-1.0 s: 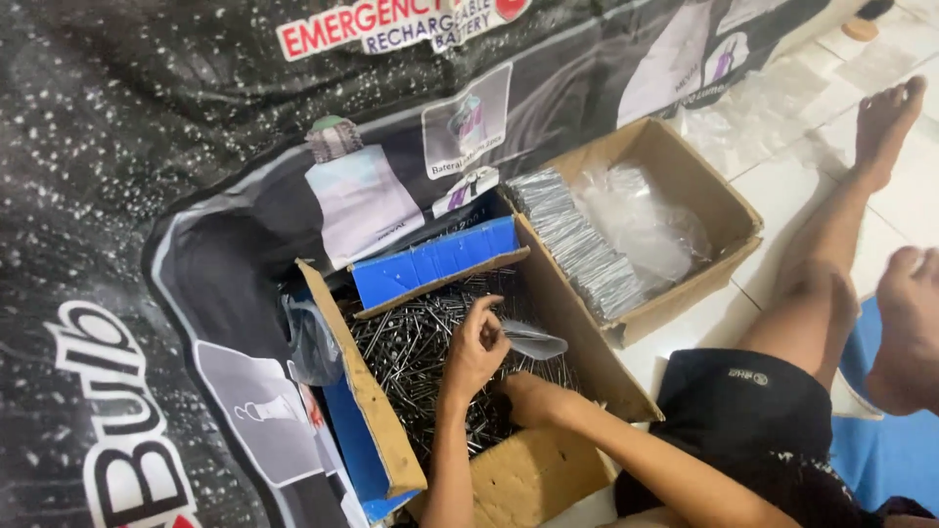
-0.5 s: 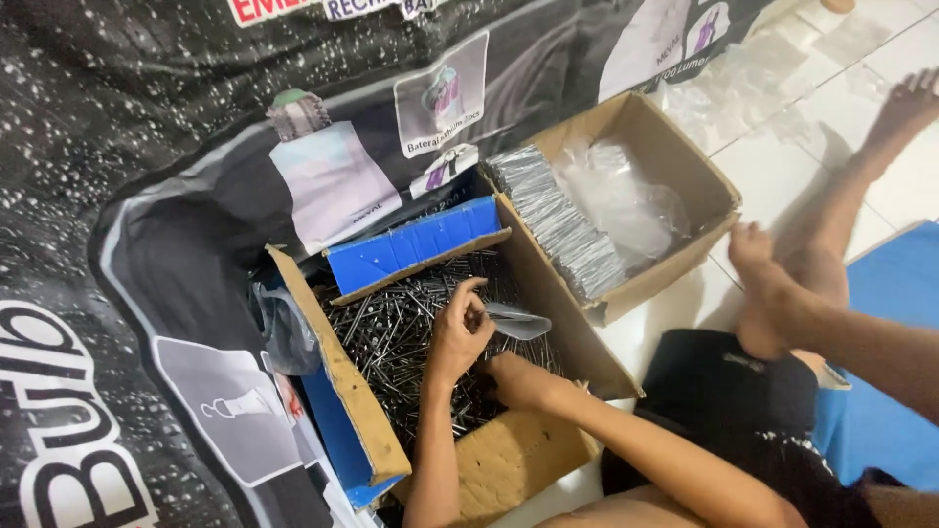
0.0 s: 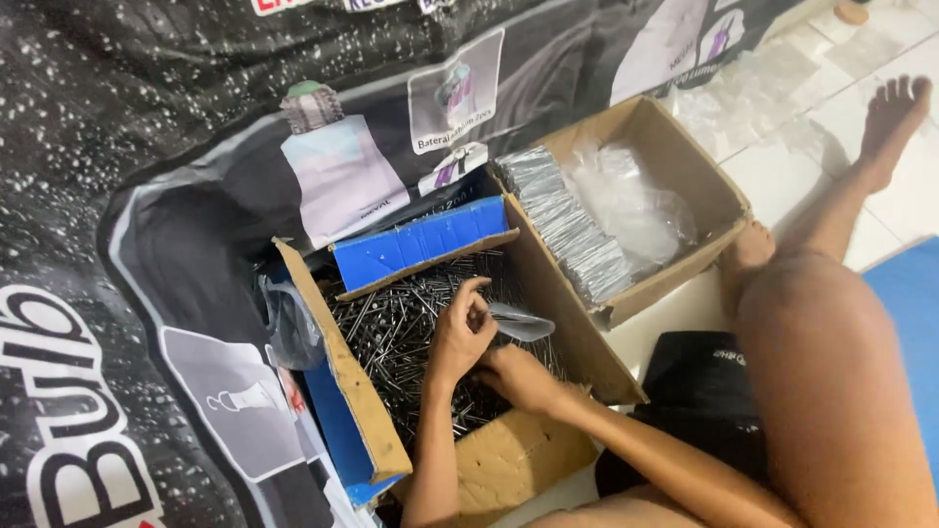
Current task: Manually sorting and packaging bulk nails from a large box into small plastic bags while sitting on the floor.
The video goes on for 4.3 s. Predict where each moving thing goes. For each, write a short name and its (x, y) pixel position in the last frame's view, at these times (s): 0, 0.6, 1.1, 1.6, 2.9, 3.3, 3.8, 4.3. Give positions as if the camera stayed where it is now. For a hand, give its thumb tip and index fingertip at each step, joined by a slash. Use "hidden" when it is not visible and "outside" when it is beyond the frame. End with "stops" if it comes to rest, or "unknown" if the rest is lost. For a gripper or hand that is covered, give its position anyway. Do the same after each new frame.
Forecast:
small bunch of nails: hidden (494, 357) (499, 319) (509, 312) hidden hidden hidden hidden
right hand: (477, 381)/(475, 376) (500, 367)/(477, 357) (513, 326)/(501, 322) (530, 328)/(514, 325) (486, 403)/(484, 389) (484, 407)/(493, 397) stops

